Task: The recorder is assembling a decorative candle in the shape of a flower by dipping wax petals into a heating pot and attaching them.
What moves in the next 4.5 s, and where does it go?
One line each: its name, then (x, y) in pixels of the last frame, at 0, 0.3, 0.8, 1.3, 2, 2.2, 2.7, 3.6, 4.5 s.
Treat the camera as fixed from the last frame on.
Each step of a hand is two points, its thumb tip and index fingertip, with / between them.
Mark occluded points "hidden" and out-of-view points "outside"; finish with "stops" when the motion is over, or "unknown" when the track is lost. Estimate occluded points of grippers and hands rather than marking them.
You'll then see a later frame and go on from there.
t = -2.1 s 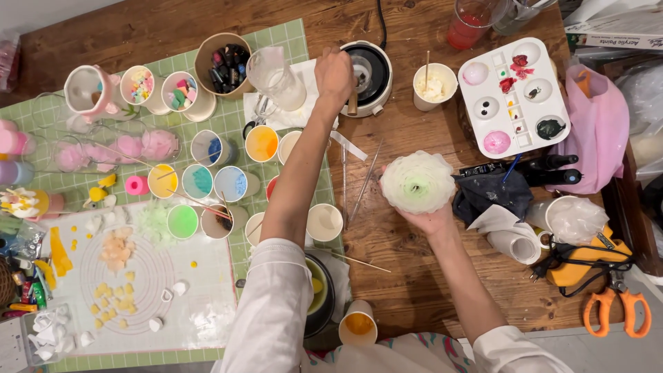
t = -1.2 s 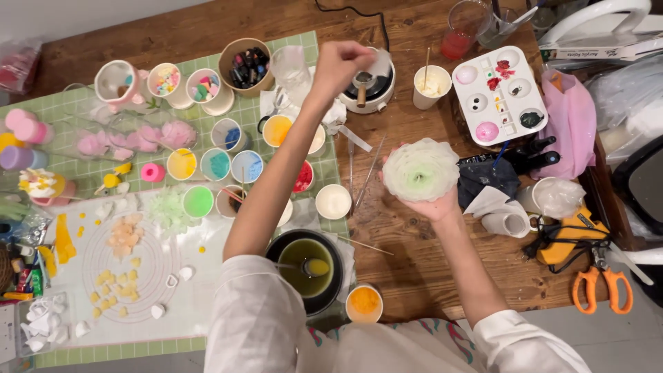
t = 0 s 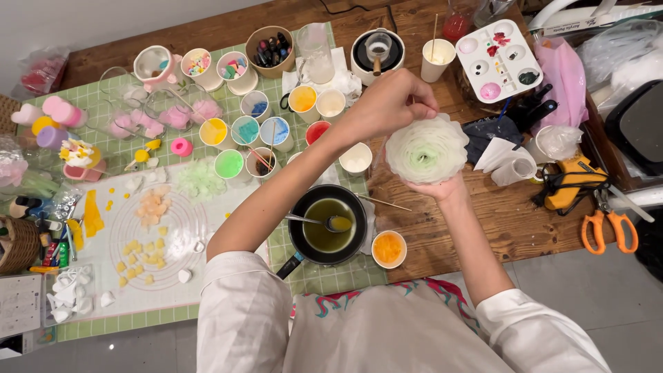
white and green wax flower candle: (427, 151) (429, 151) (428, 152) (426, 151) (431, 143) (431, 143) (431, 143) (441, 118) (439, 119)
thin translucent white wax petal: (429, 119) (432, 119) (431, 120) (428, 119) (428, 109) (426, 109) (425, 110) (435, 84) (436, 88)
left hand: (429, 115)/(433, 110) (434, 116)/(436, 111) (434, 116)/(436, 112) (430, 114)/(433, 112) (427, 100)/(430, 96) (428, 106)/(430, 103) (425, 107)/(427, 106) (437, 79)/(435, 86) (436, 84)/(435, 88)
right hand: (442, 130)/(414, 129) (444, 129)/(417, 129) (443, 131)/(416, 132) (437, 129)/(412, 130) (441, 123)/(418, 121) (445, 121)/(417, 121) (446, 122)/(419, 121) (455, 92)/(427, 92) (454, 95)/(424, 96)

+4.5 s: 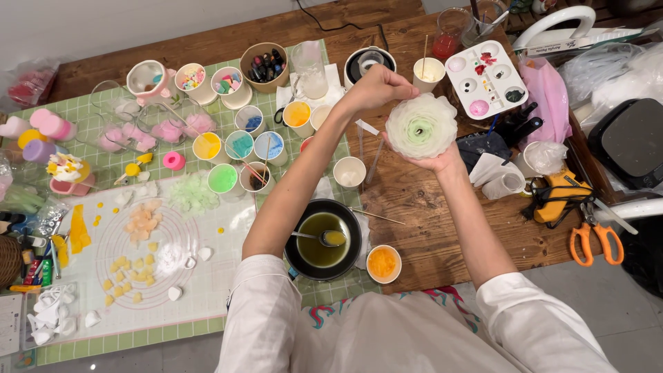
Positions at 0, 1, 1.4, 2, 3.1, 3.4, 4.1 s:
white and green wax flower candle: (421, 126) (422, 129) (423, 131) (433, 141) (424, 139) (417, 140) (414, 140)
thin translucent white wax petal: (416, 96) (418, 97) (417, 100) (425, 113) (419, 113) (410, 114) (431, 113)
left hand: (416, 93)/(416, 96) (419, 90)/(418, 95) (420, 93)/(415, 103) (423, 106)/(426, 110) (418, 110)/(417, 111) (411, 110)/(408, 114) (436, 110)/(437, 108)
right hand: (434, 103)/(405, 105) (434, 105)/(409, 105) (434, 107)/(408, 108) (440, 112)/(423, 113) (430, 114)/(405, 114) stops

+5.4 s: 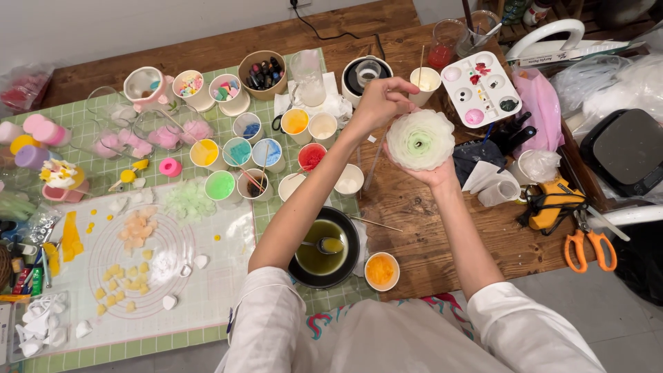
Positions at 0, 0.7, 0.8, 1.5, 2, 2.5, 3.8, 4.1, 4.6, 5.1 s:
thin translucent white wax petal: (416, 110) (415, 109) (416, 109) (414, 108) (416, 108) (411, 102) (422, 112) (423, 114) (423, 115) (430, 117)
left hand: (409, 106)/(417, 93) (407, 106)/(415, 93) (409, 106)/(416, 94) (412, 106)/(415, 90) (411, 105)/(415, 90) (408, 98)/(410, 90) (423, 107)/(421, 111) (425, 108)/(423, 112) (425, 110)/(423, 113) (431, 115)/(435, 111)

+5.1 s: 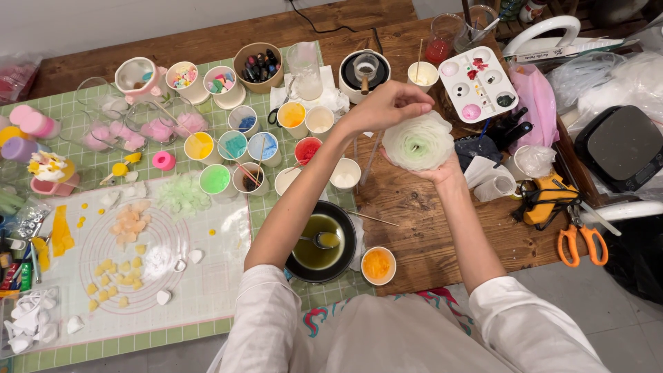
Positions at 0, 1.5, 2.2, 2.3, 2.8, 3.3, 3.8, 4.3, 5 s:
white and green wax flower candle: (417, 141) (415, 144) (413, 144) (413, 144) (427, 131) (425, 133) (445, 107) (432, 125) (414, 135)
left hand: (428, 110)/(433, 106) (433, 113)/(425, 117) (434, 115)/(426, 118) (434, 116)/(428, 117) (423, 94)/(429, 92) (424, 91)/(428, 97) (416, 113)/(417, 106) (423, 136)/(422, 95) (410, 142)/(436, 112)
right hand: (431, 115)/(408, 114) (426, 122)/(399, 122) (428, 122)/(404, 120) (428, 121)/(404, 119) (439, 114)/(419, 107) (439, 110)/(425, 100) (468, 103)/(453, 88) (448, 115)/(422, 103) (429, 108)/(387, 105)

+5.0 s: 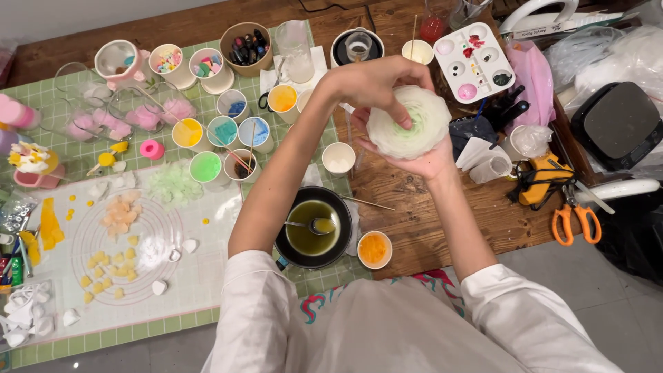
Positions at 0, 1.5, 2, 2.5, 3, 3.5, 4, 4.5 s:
white and green wax flower candle: (409, 122) (438, 83) (441, 79) (441, 81) (444, 81) (443, 91) (431, 111) (455, 104)
left hand: (405, 130)/(431, 97) (431, 133)/(435, 114) (436, 129)/(437, 107) (435, 128)/(435, 111) (436, 143)/(437, 129) (429, 142)/(428, 125) (335, 75)/(340, 77) (372, 127)/(372, 121)
right hand: (424, 93)/(381, 92) (450, 79)/(423, 62) (453, 78)/(432, 60) (454, 84)/(429, 66) (463, 73)/(431, 45) (465, 75)/(418, 56) (453, 89)/(400, 76) (475, 92)/(437, 63)

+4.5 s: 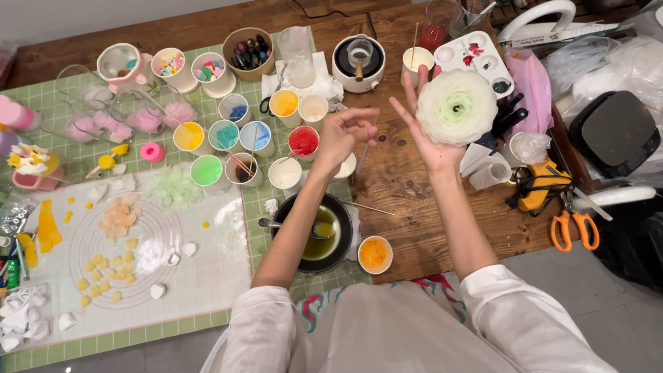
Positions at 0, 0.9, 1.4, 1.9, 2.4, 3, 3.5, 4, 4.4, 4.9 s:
white and green wax flower candle: (456, 107) (400, 115) (380, 94) (425, 124) (422, 118) (420, 124) (420, 125) (421, 118) (417, 118) (415, 118)
thin translucent white wax petal: hidden hidden hidden hidden (406, 91) (404, 93) (404, 91) (395, 89) (392, 94) (391, 96)
left hand: (373, 128)/(374, 122) (393, 119)/(388, 94) (381, 100)/(373, 57) (395, 158)/(453, 104) (402, 92)/(405, 92) (394, 83)/(397, 89) (401, 89)/(403, 94) (391, 85)/(392, 86) (392, 89)/(394, 94) (391, 93)/(391, 99)
right hand: (476, 96)/(439, 66) (428, 102)/(417, 81) (445, 118)/(411, 126) (450, 101)/(404, 98) (455, 101)/(413, 90) (447, 110)/(416, 96) (448, 110)/(413, 98) (451, 106)/(418, 92) (446, 106)/(415, 91) (443, 109)/(409, 95)

